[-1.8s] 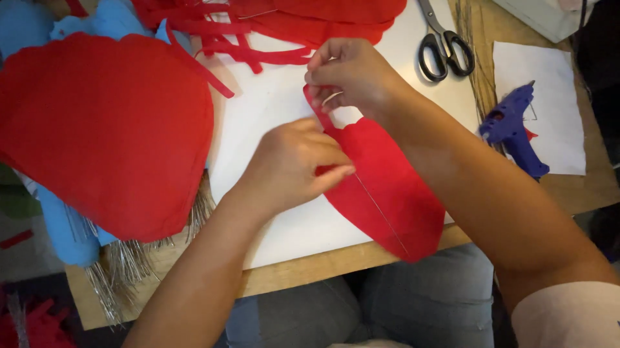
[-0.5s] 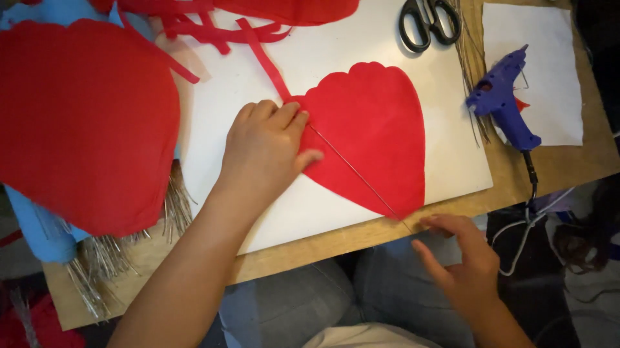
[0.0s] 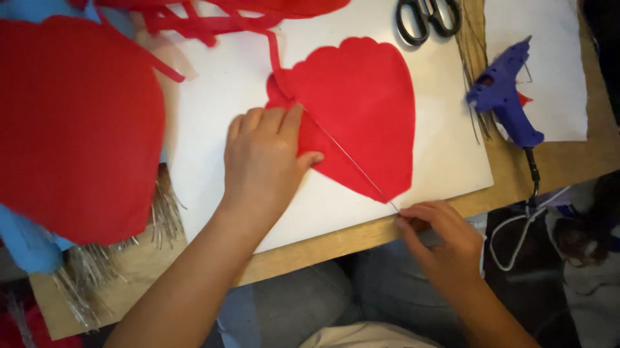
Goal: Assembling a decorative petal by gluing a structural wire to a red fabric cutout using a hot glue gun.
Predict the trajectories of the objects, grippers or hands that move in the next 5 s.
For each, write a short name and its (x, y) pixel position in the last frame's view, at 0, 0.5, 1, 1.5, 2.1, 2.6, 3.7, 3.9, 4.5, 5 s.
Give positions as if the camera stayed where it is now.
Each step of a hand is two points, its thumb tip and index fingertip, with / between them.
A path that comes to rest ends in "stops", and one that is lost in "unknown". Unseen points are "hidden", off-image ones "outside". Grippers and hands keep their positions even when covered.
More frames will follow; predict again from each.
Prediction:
thin metal wire: (349, 158) (345, 149) (344, 149) (344, 151) (343, 150) (341, 150) stops
left hand: (320, 152)/(299, 103) (317, 138)/(292, 92) (350, 158)/(291, 80) (357, 162)/(295, 76) (356, 162)/(292, 72) (351, 164)/(294, 69) (345, 155)/(290, 70) stops
right hand: (399, 218)/(402, 214) (393, 214)/(391, 207) (394, 215)/(390, 209) (393, 216)/(389, 210) (390, 221)/(388, 212) (377, 231)/(376, 220) (380, 231)/(375, 218) (379, 231)/(375, 219) stops

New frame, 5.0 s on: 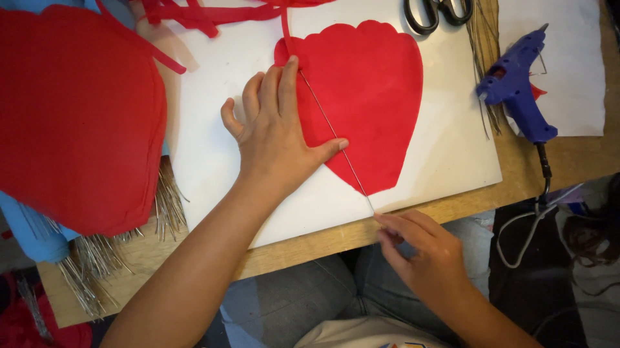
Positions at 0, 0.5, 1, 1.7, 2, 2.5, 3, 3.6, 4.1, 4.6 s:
blue hot glue gun: (512, 81) (512, 81) (512, 81) (613, 60) outside (422, 66) (406, 140) (376, 102) (372, 108) (377, 116)
left hand: (348, 144)/(291, 60) (352, 155)/(295, 63) (352, 158)/(293, 62) (349, 158)/(288, 58) (351, 157)/(289, 58) (331, 133)/(296, 61) (318, 132)/(291, 55) (320, 136)/(284, 52) stops
right hand: (380, 228)/(376, 217) (379, 230)/(374, 217) (515, 137)/(554, 96) (583, 87)/(579, 77) (604, 106)/(579, 91) (415, 111)/(397, 90) (381, 177)/(370, 143) (359, 138)/(354, 105) (358, 142)/(355, 111) (360, 150)/(352, 120)

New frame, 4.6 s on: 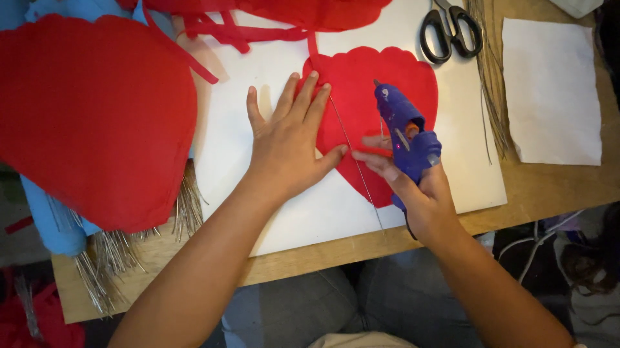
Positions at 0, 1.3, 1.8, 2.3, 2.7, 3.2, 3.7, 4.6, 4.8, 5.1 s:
blue hot glue gun: (408, 133) (428, 152) (400, 112) (386, 104) (381, 104) (384, 104) (383, 103) (387, 109) (386, 115) (393, 118)
left hand: (345, 147)/(327, 85) (365, 168)/(329, 77) (365, 171)/(323, 71) (365, 171)/(319, 69) stops
right hand: (385, 165)/(377, 137) (406, 187)/(406, 158) (395, 138)/(388, 150) (380, 126)/(388, 151) (376, 126)/(384, 148) (379, 126)/(387, 147) (376, 125)/(385, 146) (381, 132)/(399, 151) (381, 138)/(399, 155) (387, 142)/(402, 156)

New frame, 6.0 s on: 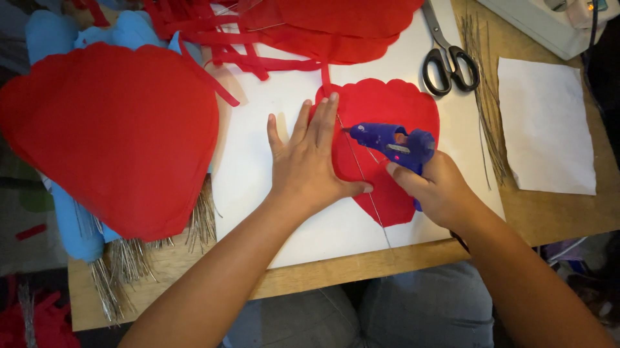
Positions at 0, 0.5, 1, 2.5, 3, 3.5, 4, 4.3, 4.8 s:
narrow red fabric strip: (325, 80) (325, 80) (325, 80) (344, 95) (360, 140) (365, 151) (358, 148) stops
blue hot glue gun: (399, 145) (398, 142) (480, 144) (510, 148) stops
left hand: (372, 190)/(334, 97) (373, 190)/(335, 97) (372, 191)/(333, 96) (370, 190)/(320, 106) (370, 188)/(332, 102) stops
right hand: (394, 164)/(405, 179) (394, 162)/(407, 175) (466, 160)/(493, 151) (346, 114)/(342, 95) (373, 138)/(367, 130) (365, 157)/(362, 147) (363, 166)/(360, 160) (363, 167)/(361, 162) (360, 171)/(360, 162)

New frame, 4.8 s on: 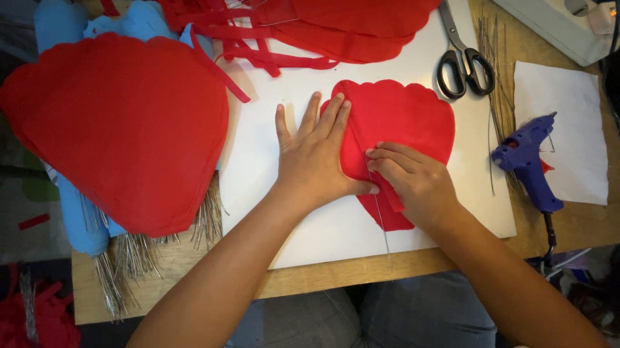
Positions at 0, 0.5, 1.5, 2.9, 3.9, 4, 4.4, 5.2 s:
narrow red fabric strip: (370, 155) (367, 149) (358, 143) (377, 157) (376, 160) (375, 160) (380, 158) (336, 91)
left hand: (379, 190)/(347, 102) (376, 185)/(359, 112) (374, 185)/(352, 100) (377, 209)/(369, 127) (375, 224)/(371, 144) (375, 225)/(371, 143) (373, 198)/(371, 117) (361, 184)/(365, 132)
right hand: (372, 174)/(372, 164) (369, 178)/(372, 171) (342, 176)/(351, 110) (395, 172)/(385, 167) (403, 231)/(415, 215) (403, 228)/(410, 213) (402, 158)/(399, 155) (541, 158)/(539, 143)

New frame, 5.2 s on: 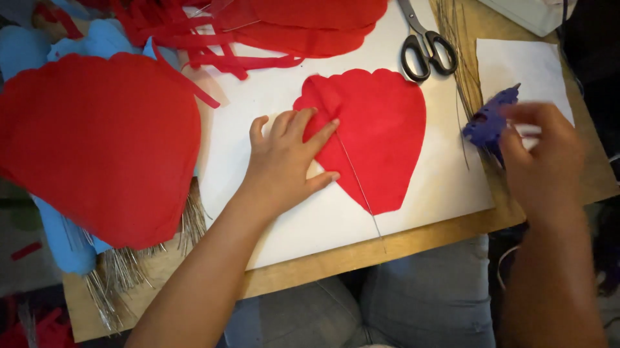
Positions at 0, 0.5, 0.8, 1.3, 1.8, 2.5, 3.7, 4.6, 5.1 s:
blue hot glue gun: (492, 124) (496, 127) (521, 125) (527, 135) (516, 156) (385, 147) (386, 152) (393, 160) (397, 167)
left hand: (336, 174)/(334, 124) (345, 172)/(328, 114) (353, 170)/(324, 113) (362, 176)/(325, 113) (362, 178)/(324, 112) stops
right hand: (502, 129)/(498, 115) (500, 165)/(517, 132) (509, 152)/(537, 141) (512, 156)/(531, 144) (505, 180)/(485, 164) (381, 164)/(386, 186) (384, 169)/(392, 191) (391, 177)/(405, 197) (393, 184)/(407, 203)

